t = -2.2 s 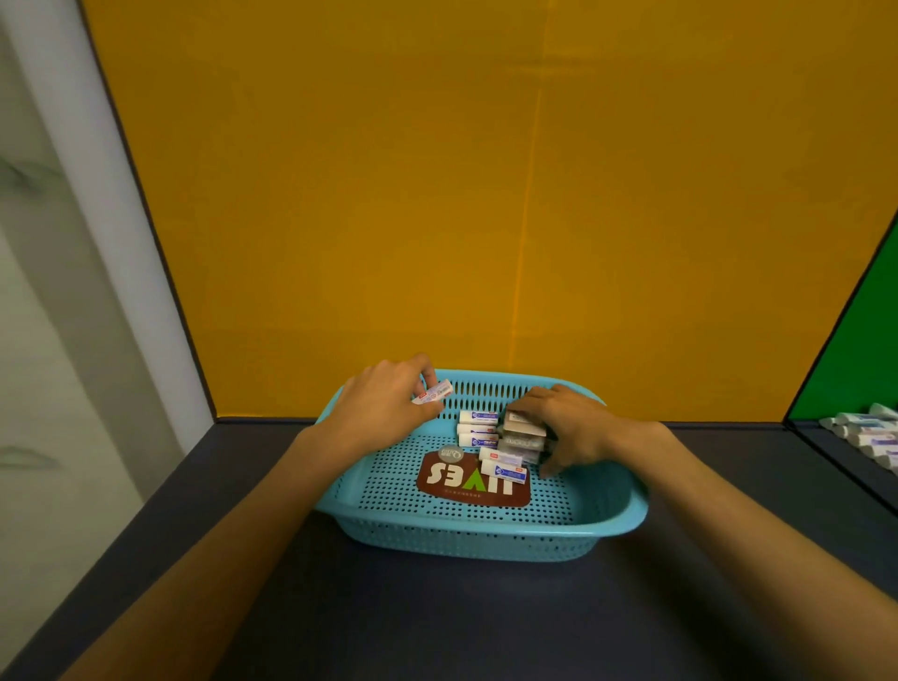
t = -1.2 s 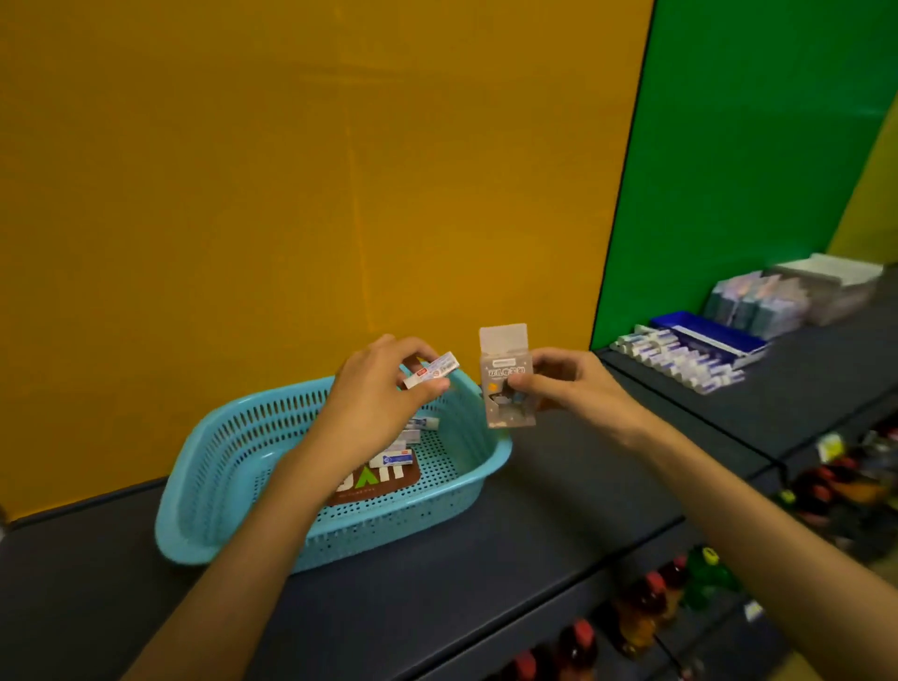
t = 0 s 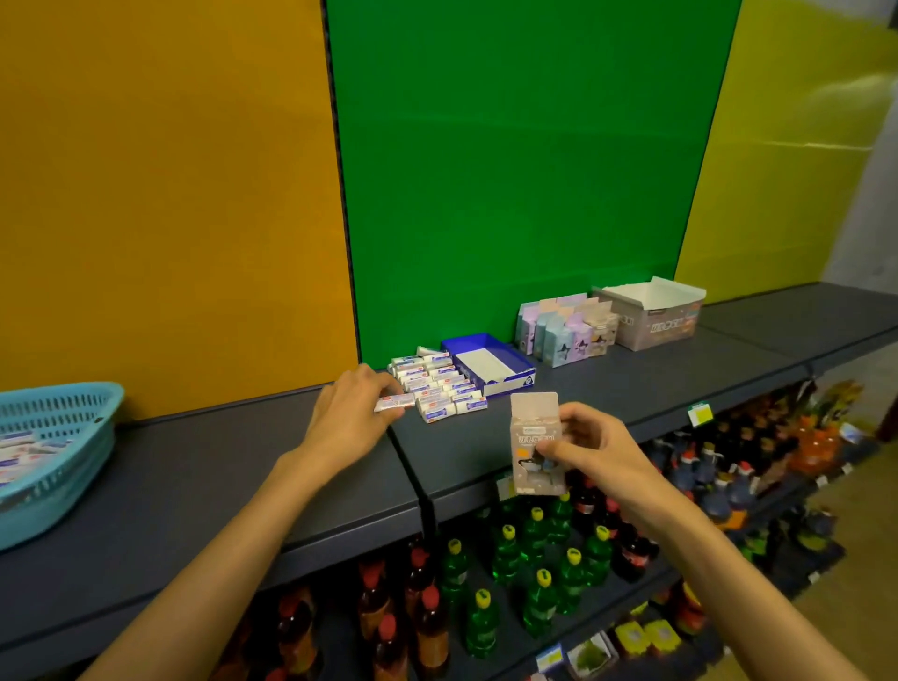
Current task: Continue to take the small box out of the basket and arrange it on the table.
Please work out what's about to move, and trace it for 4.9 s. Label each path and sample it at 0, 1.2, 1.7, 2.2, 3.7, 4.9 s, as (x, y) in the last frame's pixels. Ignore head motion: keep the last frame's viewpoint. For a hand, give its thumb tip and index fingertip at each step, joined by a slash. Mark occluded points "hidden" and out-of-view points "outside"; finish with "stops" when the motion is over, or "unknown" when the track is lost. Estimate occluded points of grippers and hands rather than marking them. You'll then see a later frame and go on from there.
beige carton with hang tab: (536, 444) (607, 322) (629, 314) (620, 324) hidden hidden
small white and blue box: (396, 402) (459, 345) hidden hidden hidden hidden
left hand: (403, 406)/(402, 393) (476, 347)/(461, 338) (556, 326)/(538, 317) (572, 331)/(554, 321) (202, 491)/(145, 460) outside
right hand: (539, 448)/(537, 430) (610, 331)/(602, 313) (635, 314)/(622, 299) (623, 324)/(613, 307) (312, 410)/(292, 387) (10, 435)/(16, 412)

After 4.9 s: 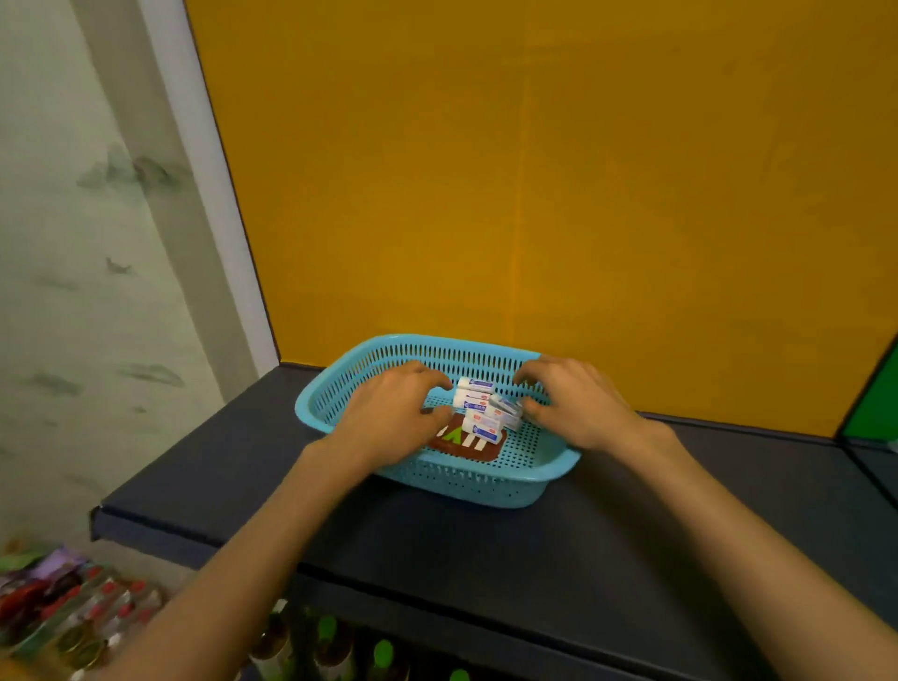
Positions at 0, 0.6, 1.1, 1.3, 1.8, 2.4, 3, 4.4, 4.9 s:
small white and blue box: (481, 430) (482, 430) (454, 422) (417, 393) (375, 375) (546, 421) outside outside outside
small white and blue box: (483, 418) (483, 418) (470, 416) (464, 415) (450, 418) (585, 455) outside outside outside
left hand: (456, 403)/(452, 379) (476, 442)/(486, 424) (452, 429)/(449, 415) (420, 401)/(417, 392) (384, 380)/(388, 374) (555, 427)/(566, 419) outside outside outside
right hand: (514, 399)/(513, 375) (517, 399)/(512, 375) (484, 412)/(486, 405) (480, 422)/(487, 415) (472, 431)/(474, 420) (599, 467)/(607, 451) outside outside outside

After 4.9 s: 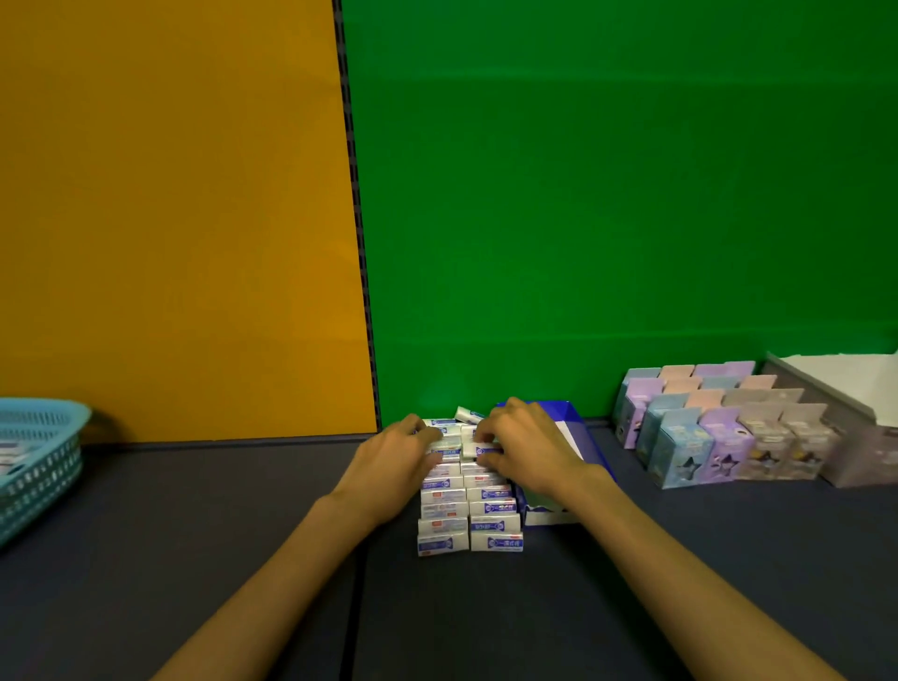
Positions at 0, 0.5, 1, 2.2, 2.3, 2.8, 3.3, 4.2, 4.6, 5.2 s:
small white and blue box: hidden hidden hidden outside outside outside outside outside outside (94, 640)
left hand: (440, 450)/(440, 428) (386, 447)/(376, 413) (169, 528)/(152, 469) outside outside outside outside outside outside outside
right hand: (475, 451)/(475, 434) (430, 444)/(427, 417) (225, 508)/(220, 464) outside outside outside outside outside outside outside/(56, 635)

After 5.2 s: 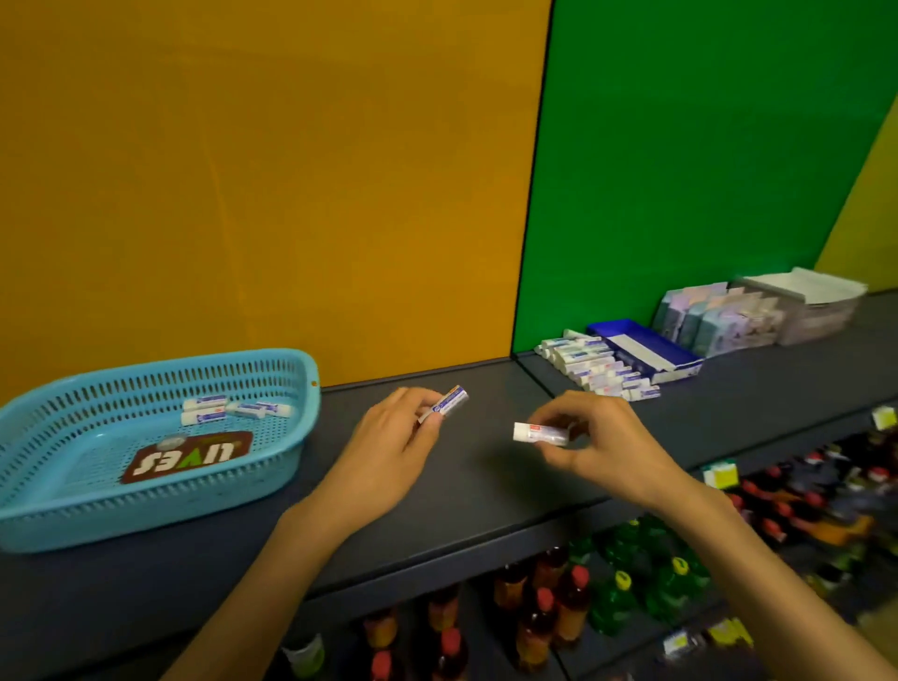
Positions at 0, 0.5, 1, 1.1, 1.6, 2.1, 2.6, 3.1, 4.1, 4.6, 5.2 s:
small white and blue box: (443, 404) (593, 421) (596, 368) (598, 355) (588, 355) (592, 360) hidden hidden hidden hidden hidden
small white and blue box: (542, 434) (704, 434) (650, 370) (640, 356) (611, 353) (607, 358) hidden hidden hidden hidden hidden
small white and blue box: (205, 402) (205, 402) (205, 402) (205, 402) (205, 402) (205, 402) (205, 402) (205, 402) (205, 402) (205, 402) (201, 425)
small white and blue box: (203, 416) (203, 416) (203, 416) (203, 416) (203, 416) (203, 416) (203, 416) (203, 416) (203, 416) (203, 416) (198, 440)
left hand: (439, 410)/(451, 401) (591, 429)/(598, 423) (595, 368)/(585, 359) (597, 355)/(586, 344) (582, 361)/(575, 347) (590, 365)/(582, 352) (583, 358)/(565, 338) (461, 418)/(428, 387) (149, 402)/(141, 369) (206, 414)/(211, 391) (198, 445)/(202, 420)
right hand: (544, 451)/(529, 430) (711, 449)/(698, 433) (656, 373)/(646, 361) (643, 358)/(633, 348) (614, 356)/(606, 346) (612, 358)/(601, 345) (609, 352)/(594, 344) (503, 396)/(486, 385) (258, 382)/(251, 372) (255, 390)/(248, 384) (226, 408)/(248, 405)

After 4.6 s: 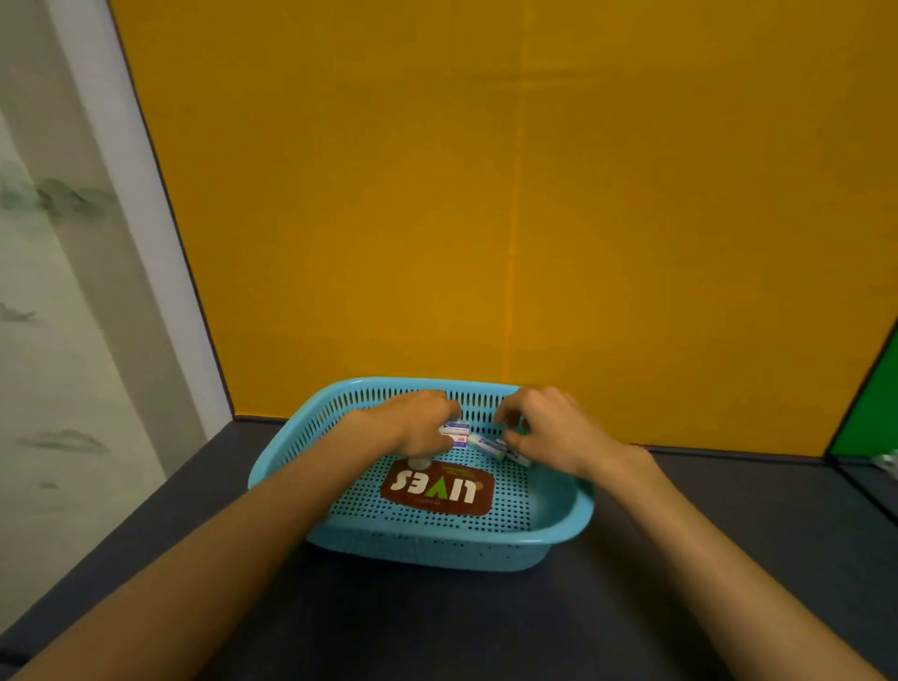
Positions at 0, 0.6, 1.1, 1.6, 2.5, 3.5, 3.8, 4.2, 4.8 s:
small white and blue box: (455, 428) (444, 449) (411, 405) (391, 402) outside outside outside outside hidden
small white and blue box: (487, 444) (482, 441) (479, 441) (472, 440) outside outside outside outside hidden
small white and blue box: (453, 440) (439, 464) (431, 461) stops
left hand: (452, 440)/(455, 415) (438, 469)/(444, 443) (413, 417)/(422, 400) (393, 413)/(402, 393) outside outside outside outside outside
right hand: (504, 431)/(497, 421) (470, 440)/(488, 440) (478, 457)/(481, 439) (469, 456)/(467, 440) outside outside outside outside outside

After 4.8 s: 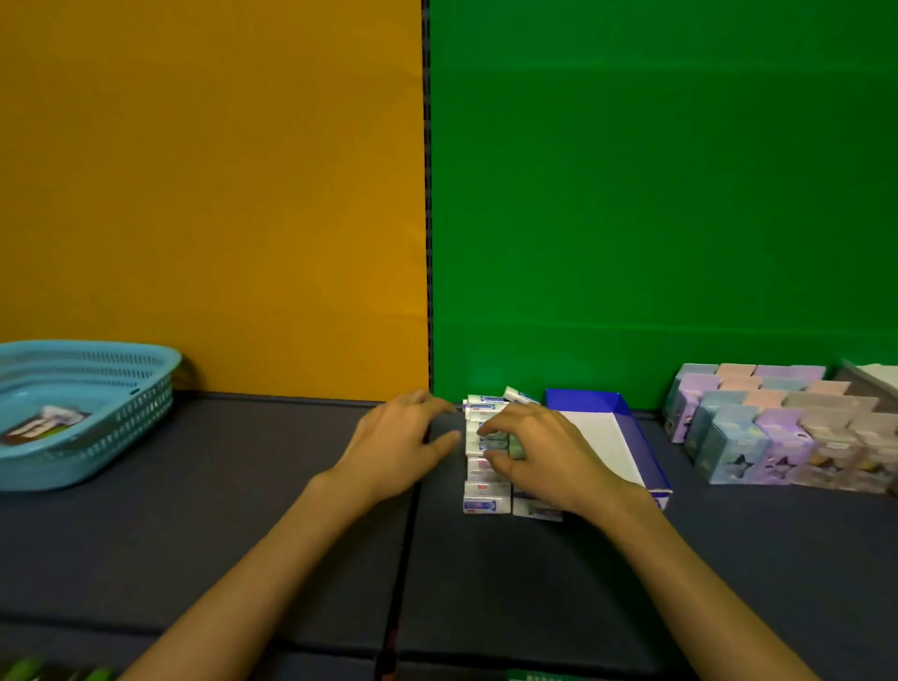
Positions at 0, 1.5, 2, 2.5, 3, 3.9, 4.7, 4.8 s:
small white and blue box: (62, 414) (62, 414) (62, 414) (61, 423) (45, 390) outside (95, 525) (136, 563)
small white and blue box: (134, 409) (134, 409) (134, 409) (131, 410) (144, 406) (48, 388) (198, 572) (243, 631)
left hand: (460, 430)/(454, 404) outside outside (34, 428)/(68, 405) (27, 397)/(37, 396) outside (71, 546)/(88, 524) (113, 586)/(132, 563)
right hand: (483, 449)/(477, 426) outside (49, 397)/(60, 369) (107, 403)/(121, 386) (120, 418)/(139, 402) (17, 396)/(29, 374) (141, 607)/(163, 562) (185, 672)/(203, 626)

